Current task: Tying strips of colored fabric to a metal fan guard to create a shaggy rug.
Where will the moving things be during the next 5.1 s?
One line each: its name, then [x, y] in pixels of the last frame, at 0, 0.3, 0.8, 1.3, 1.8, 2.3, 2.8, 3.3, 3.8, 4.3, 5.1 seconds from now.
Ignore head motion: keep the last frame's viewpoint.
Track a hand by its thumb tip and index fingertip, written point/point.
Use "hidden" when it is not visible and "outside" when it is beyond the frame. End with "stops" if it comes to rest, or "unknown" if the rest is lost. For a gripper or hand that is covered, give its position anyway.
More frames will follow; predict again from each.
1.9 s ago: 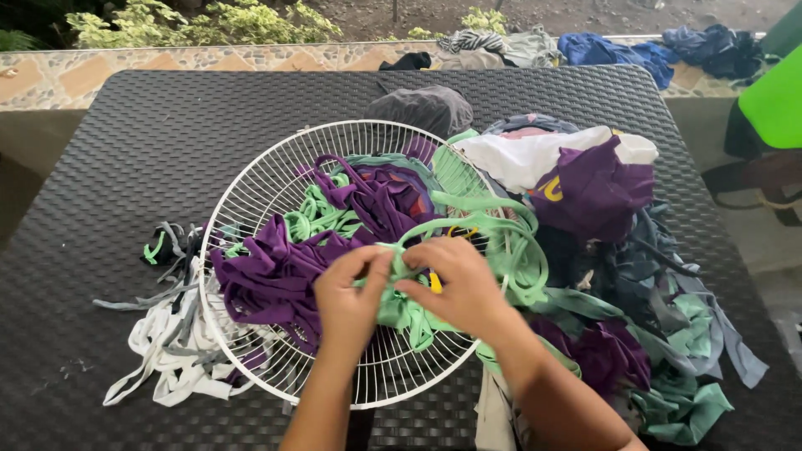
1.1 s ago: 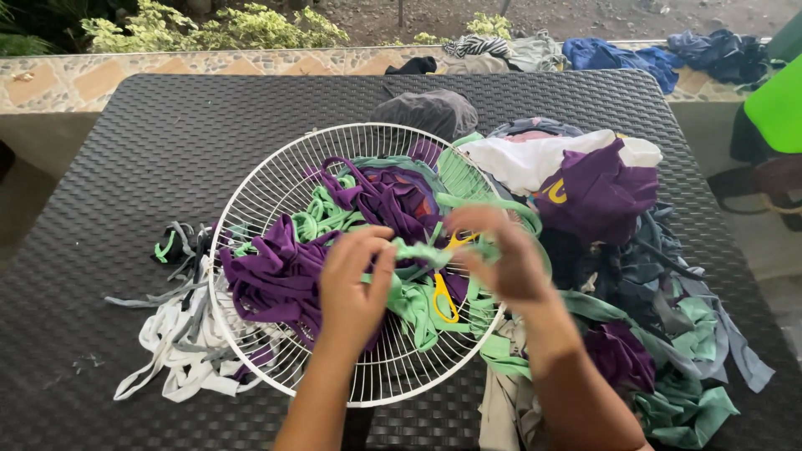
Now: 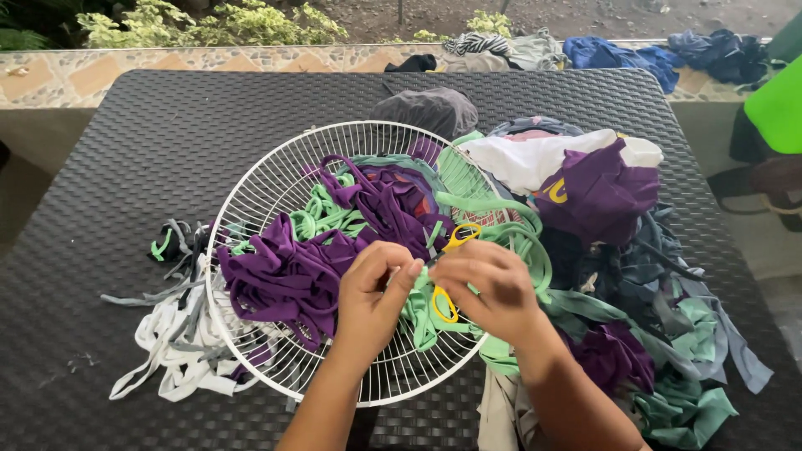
light green fabric strip: [424, 276] [415, 277] [433, 260] [409, 233] [399, 222] [361, 226] [401, 247] [443, 236] [362, 208] [419, 230] [437, 215]
left hand: [416, 263]/[411, 268] [392, 262]/[392, 269] [417, 273]/[414, 255] [350, 234]/[365, 230] [303, 199]/[313, 208] [227, 179]/[238, 189] [268, 180]/[276, 198] [397, 225]/[404, 240] [152, 177]/[191, 196] [301, 211]/[288, 196] [376, 191]/[390, 216]
right hand: [436, 285]/[435, 275] [444, 284]/[439, 275] [451, 260]/[444, 251] [488, 247]/[487, 221] [488, 227]/[490, 216] [442, 266]/[431, 249] [529, 267]/[551, 240] [469, 258]/[469, 225] [531, 213]/[514, 214] [605, 182]/[581, 204] [488, 244]/[485, 237]

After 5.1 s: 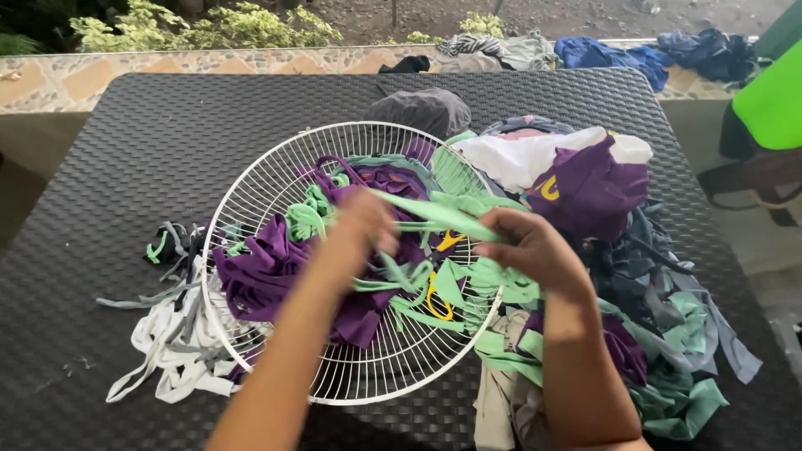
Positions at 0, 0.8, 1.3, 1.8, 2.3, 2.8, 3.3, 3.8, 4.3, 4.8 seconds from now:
light green fabric strip: [432, 215] [432, 240] [372, 232] [438, 254] [445, 237] [387, 232] [359, 213] [326, 285] [430, 237] [428, 173]
left hand: [371, 193]/[386, 218] [398, 285]/[389, 244] [179, 199]/[196, 227] [434, 274]/[424, 258] [418, 244]/[422, 248] [342, 211]/[349, 204] [274, 173]/[291, 173] [246, 184]/[254, 200] [387, 243]/[384, 228] [292, 175]/[298, 175]
right hand: [484, 244]/[480, 237] [510, 223]/[502, 244] [496, 229]/[507, 247] [458, 250]/[469, 263] [493, 246]/[487, 244] [516, 216]/[510, 205] [437, 249]/[442, 261] [405, 375]/[419, 362] [508, 235]/[513, 217] [605, 176]/[597, 179]

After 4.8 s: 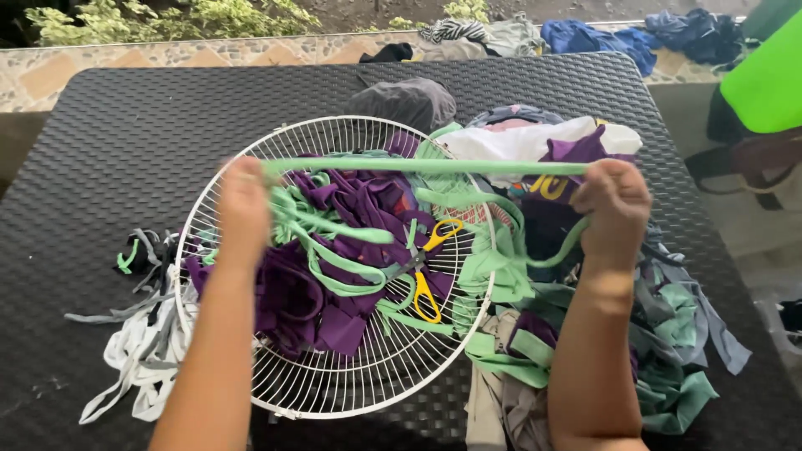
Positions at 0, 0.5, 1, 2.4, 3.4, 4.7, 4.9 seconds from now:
light green fabric strip: [414, 167] [387, 222] [355, 230] [482, 319] [443, 247] [352, 294] [352, 294]
teal fabric strip: [645, 338] [645, 338] [645, 338] [645, 338] hidden [410, 311] [321, 285]
left hand: [270, 170]/[277, 171] [321, 201]/[338, 205] [289, 199]/[298, 191] [478, 349]/[471, 311] [432, 297]/[418, 244] [389, 316]/[400, 300] [231, 289]/[244, 285]
right hand: [596, 167]/[588, 170] [497, 233]/[494, 213] [464, 224]/[470, 193] [589, 107]/[581, 112] [507, 248]/[501, 229] [414, 303]/[408, 287] [468, 263]/[460, 246]

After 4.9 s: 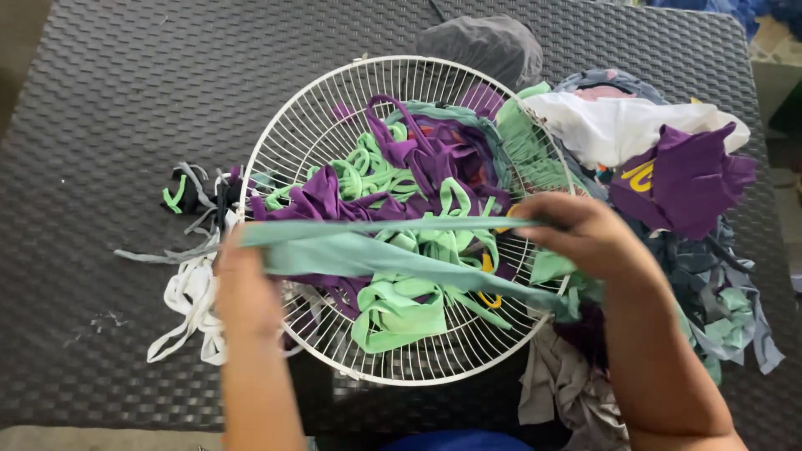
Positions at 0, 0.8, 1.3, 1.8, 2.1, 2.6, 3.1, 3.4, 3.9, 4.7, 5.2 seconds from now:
teal fabric strip: [376, 251] [405, 242] [394, 248] [481, 263] [420, 264] [489, 295] [438, 273] [302, 259] [499, 299] [484, 319] [473, 308]
left hand: [252, 233]/[266, 230] [266, 251]/[284, 240] [282, 244]/[295, 231] [457, 290]/[451, 248] [363, 239]/[378, 236] [480, 305]/[482, 263] [389, 249]/[411, 239] [203, 245]/[222, 260] [508, 310]/[509, 257] [501, 337]/[499, 303] [467, 295]/[470, 275]
right hand: [527, 238]/[518, 218] [523, 267]/[514, 249] [566, 279]/[549, 251] [513, 279]/[497, 257] [543, 282]/[533, 258] [511, 303]/[503, 281] [490, 310]/[493, 262] [592, 301]/[586, 284] [500, 288]/[489, 259] [517, 262]/[482, 244] [477, 307]/[475, 293]

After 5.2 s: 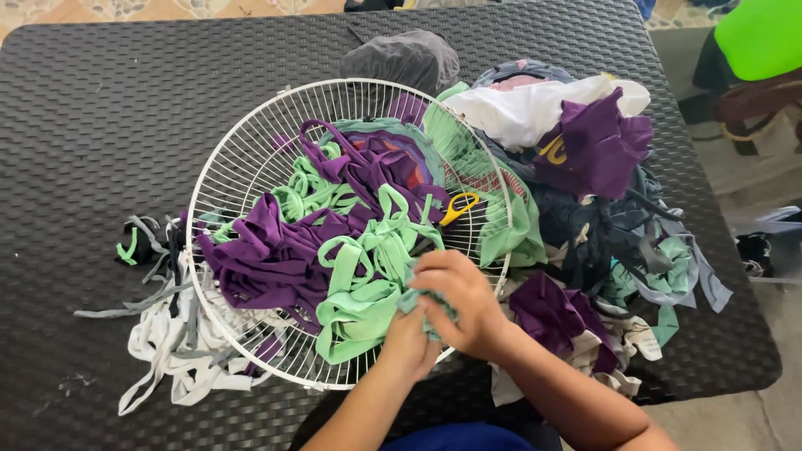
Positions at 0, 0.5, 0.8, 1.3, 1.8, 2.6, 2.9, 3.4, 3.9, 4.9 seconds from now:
light green fabric strip: [373, 273] [373, 273] [373, 273] [373, 273] [380, 286] [388, 305] stops
teal fabric strip: [426, 304] [469, 314] [450, 287] [464, 275] [463, 189] [476, 178] stops
purple fabric strip: [358, 172] [358, 172] [358, 172] [358, 172] [358, 172] [431, 134] [428, 140] [351, 228] [259, 317] [479, 159]
left hand: [428, 294]/[431, 275] [454, 304]/[462, 271] [457, 290]/[446, 255] [446, 289]/[445, 233] [392, 293]/[413, 280] [405, 198]/[408, 165] [330, 184]/[342, 179] [347, 237]/[327, 208] [222, 285]/[199, 268] [453, 248]/[451, 204]
right hand: [423, 302]/[421, 289] [465, 304]/[463, 288] [462, 338]/[451, 260] [467, 277]/[451, 257] [433, 206]/[422, 170] [466, 136]/[443, 115] [531, 122]/[512, 105] [362, 263]/[341, 230] [379, 213]/[371, 202] [529, 114]/[517, 101]

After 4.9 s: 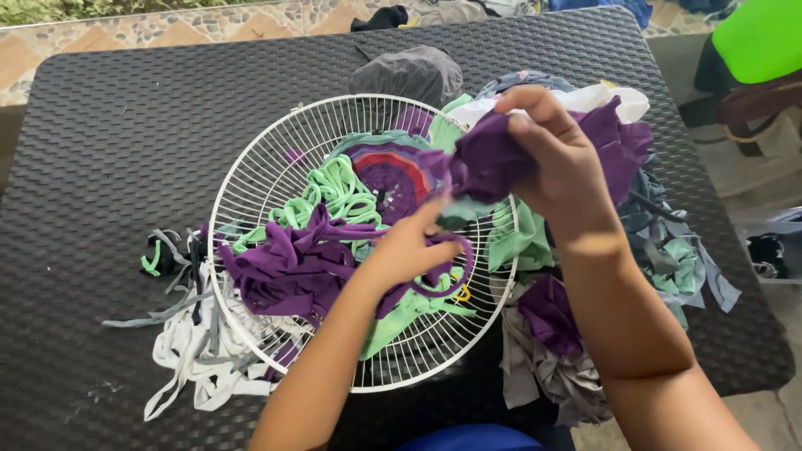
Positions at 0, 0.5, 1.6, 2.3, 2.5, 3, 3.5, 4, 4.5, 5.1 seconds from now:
purple fabric strip: [476, 165] [453, 180] [385, 250] [427, 244] [416, 235] [398, 255] [330, 228] [377, 256] [418, 261] [437, 269]
left hand: [456, 253]/[453, 210] [410, 203]/[414, 190] [321, 212]/[354, 214] [349, 210]/[370, 180] [356, 221]/[364, 204] [308, 235]/[293, 220] [139, 270]/[125, 265] [348, 249]/[349, 237] [401, 268]/[402, 256] [430, 282]/[421, 273]
right hand: [522, 121]/[510, 109] [512, 139]/[498, 95] [539, 110]/[529, 98] [435, 244]/[419, 223] [445, 258]/[423, 234] [474, 281]/[461, 258] [477, 190]/[470, 179] [415, 231]/[404, 218] [426, 276]/[423, 254] [446, 278]/[441, 269]

